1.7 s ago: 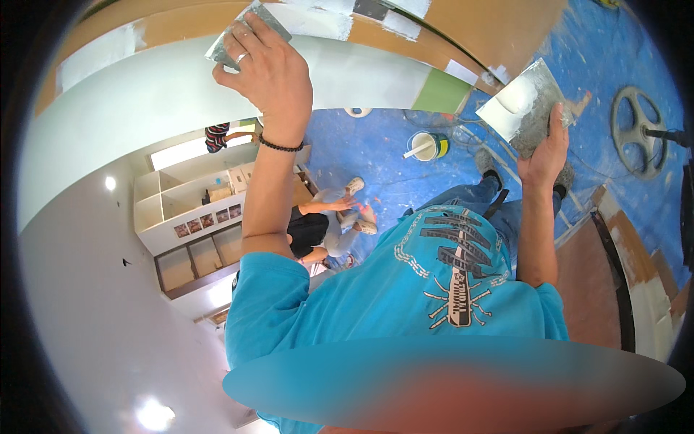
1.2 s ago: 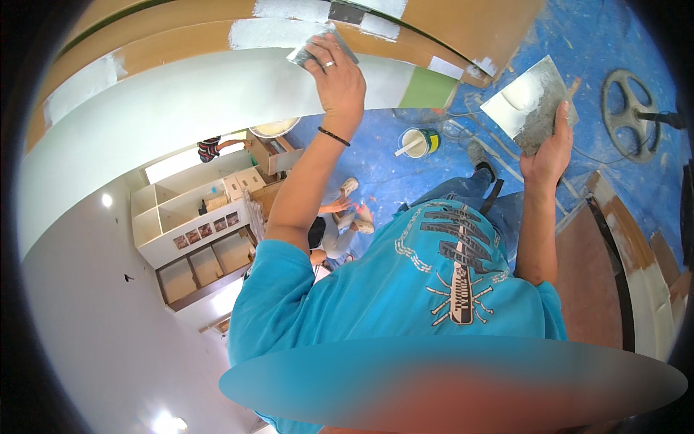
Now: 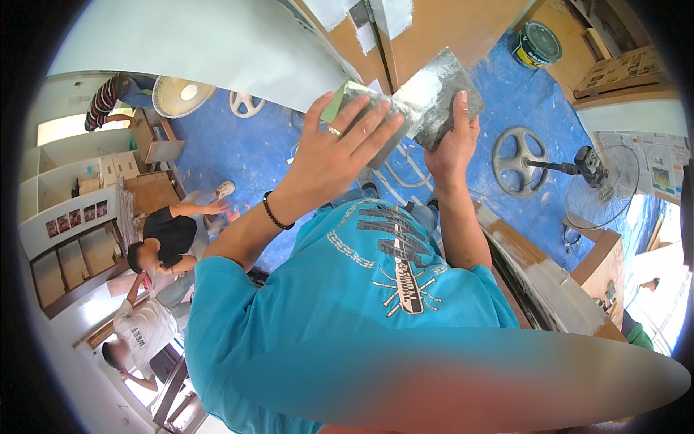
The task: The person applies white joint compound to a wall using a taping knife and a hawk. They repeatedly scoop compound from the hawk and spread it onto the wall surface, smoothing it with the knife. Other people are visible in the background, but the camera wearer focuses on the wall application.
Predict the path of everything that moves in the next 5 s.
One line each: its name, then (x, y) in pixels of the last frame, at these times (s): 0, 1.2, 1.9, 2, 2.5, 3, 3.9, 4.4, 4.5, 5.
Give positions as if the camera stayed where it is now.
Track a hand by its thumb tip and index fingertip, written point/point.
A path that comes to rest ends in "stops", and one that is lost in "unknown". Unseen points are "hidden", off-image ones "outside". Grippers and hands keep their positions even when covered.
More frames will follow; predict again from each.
small metal putty scraper: (371, 122) (304, 21) (302, 27) (308, 36) (394, 90) (333, 93) (344, 14) (424, 107) (435, 118) (412, 112)
wide metal hawk plate with compound: (438, 99) (471, 113) (475, 121) (476, 122) (457, 126) (442, 89) (467, 110) (464, 92) (464, 92) (511, 106)
left hand: (362, 140)/(395, 115) (319, 34)/outside (316, 41)/(314, 7) (319, 49)/(321, 17) (402, 117)/(399, 83) (338, 107)/(328, 80) (325, 18)/(335, 7) (395, 135)/(423, 119) (409, 150)/(441, 138) (386, 99)/(398, 88)
right hand: (462, 95)/(450, 85) (499, 101)/(485, 96) (501, 110)/(488, 107) (501, 112)/(490, 108) (477, 111)/(458, 107) (452, 67)/(434, 65) (485, 100)/(468, 89) (477, 98)/(457, 88) (481, 101)/(457, 90) (552, 119)/(536, 97)

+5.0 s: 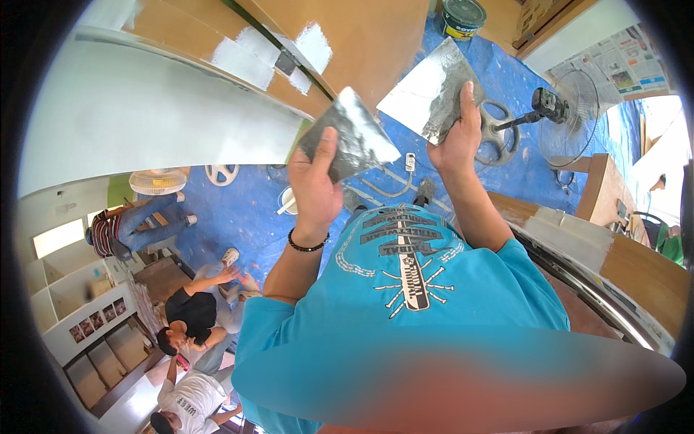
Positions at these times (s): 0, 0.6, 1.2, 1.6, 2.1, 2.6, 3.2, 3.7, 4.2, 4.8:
small metal putty scraper: (349, 136) (377, 106) (436, 149) (379, 125) (390, 115) (337, 125) (352, 88) (343, 83) (349, 85) (327, 78)
wide metal hawk plate with compound: (432, 92) (431, 118) (436, 91) (444, 98) (432, 77) (469, 44) (442, 20) (454, 15) stops
left hand: (324, 134)/(332, 122) (367, 93)/(365, 84) (428, 182)/(446, 155) (368, 147)/(391, 120) (382, 146)/(408, 104) (332, 134)/(332, 118) (348, 96)/(343, 89) (333, 88)/(327, 84) (346, 92)/(339, 90) (317, 84)/(313, 82)
right hand: (470, 86)/(451, 74) (437, 103)/(418, 112) (460, 92)/(432, 88) (464, 80)/(439, 78) (450, 66)/(433, 63) (491, 33)/(472, 26) (445, 2)/(429, 6) outside/(441, 3) (453, 2)/(443, 8) (453, 3)/(440, 9)

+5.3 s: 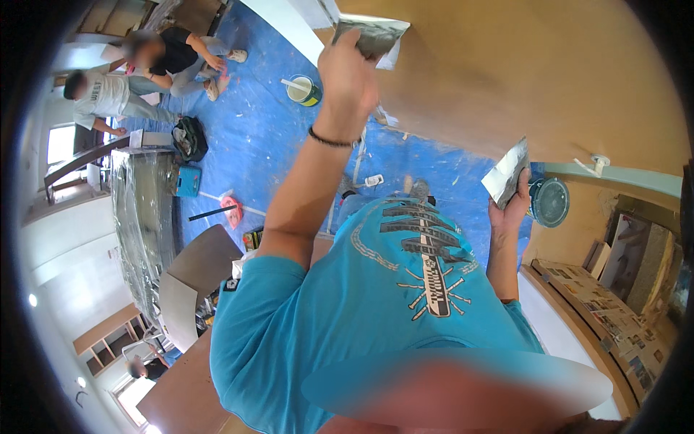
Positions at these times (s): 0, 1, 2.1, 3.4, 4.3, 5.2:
small metal putty scraper: (371, 37) (377, 63) (410, 122) (364, 38) (371, 104) (390, 57)
wide metal hawk plate with compound: (506, 174) (505, 179) (459, 129) (465, 152) (452, 142) (505, 159)
left hand: (355, 33)/(360, 22) (363, 59)/(369, 54) (392, 158)/(419, 139) (362, 43)/(365, 47) (366, 109)/(378, 102) (391, 52)/(394, 49)
right hand: (527, 172)/(515, 157) (524, 176)/(516, 163) (478, 117)/(459, 108) (483, 148)/(464, 134) (473, 139)/(450, 125) (520, 156)/(505, 143)

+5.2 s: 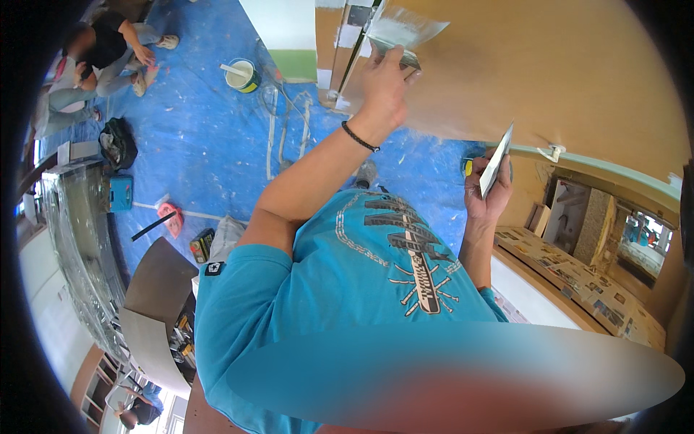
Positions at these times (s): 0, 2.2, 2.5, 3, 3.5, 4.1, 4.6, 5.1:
small metal putty scraper: (395, 53) (312, 129) (349, 102) (352, 34) (368, 24) (362, 28) (350, 25) (365, 24)
wide metal hawk plate with compound: (497, 162) (416, 116) (486, 108) (482, 154) (475, 163) (473, 166) (470, 158) (472, 160)
left hand: (399, 49)/(398, 43) (297, 153)/(331, 130) (331, 120)/(345, 99) (351, 28)/(349, 34) (364, 24)/(351, 40) (365, 27)/(352, 42) (352, 24)/(337, 41) (367, 29)/(356, 40)
right hand: (509, 159)/(499, 149) (447, 119)/(435, 101) (523, 118)/(509, 103) (506, 161)/(498, 146) (497, 169)/(490, 157) (495, 174)/(489, 160) (492, 166)/(486, 151) (495, 167)/(488, 153)

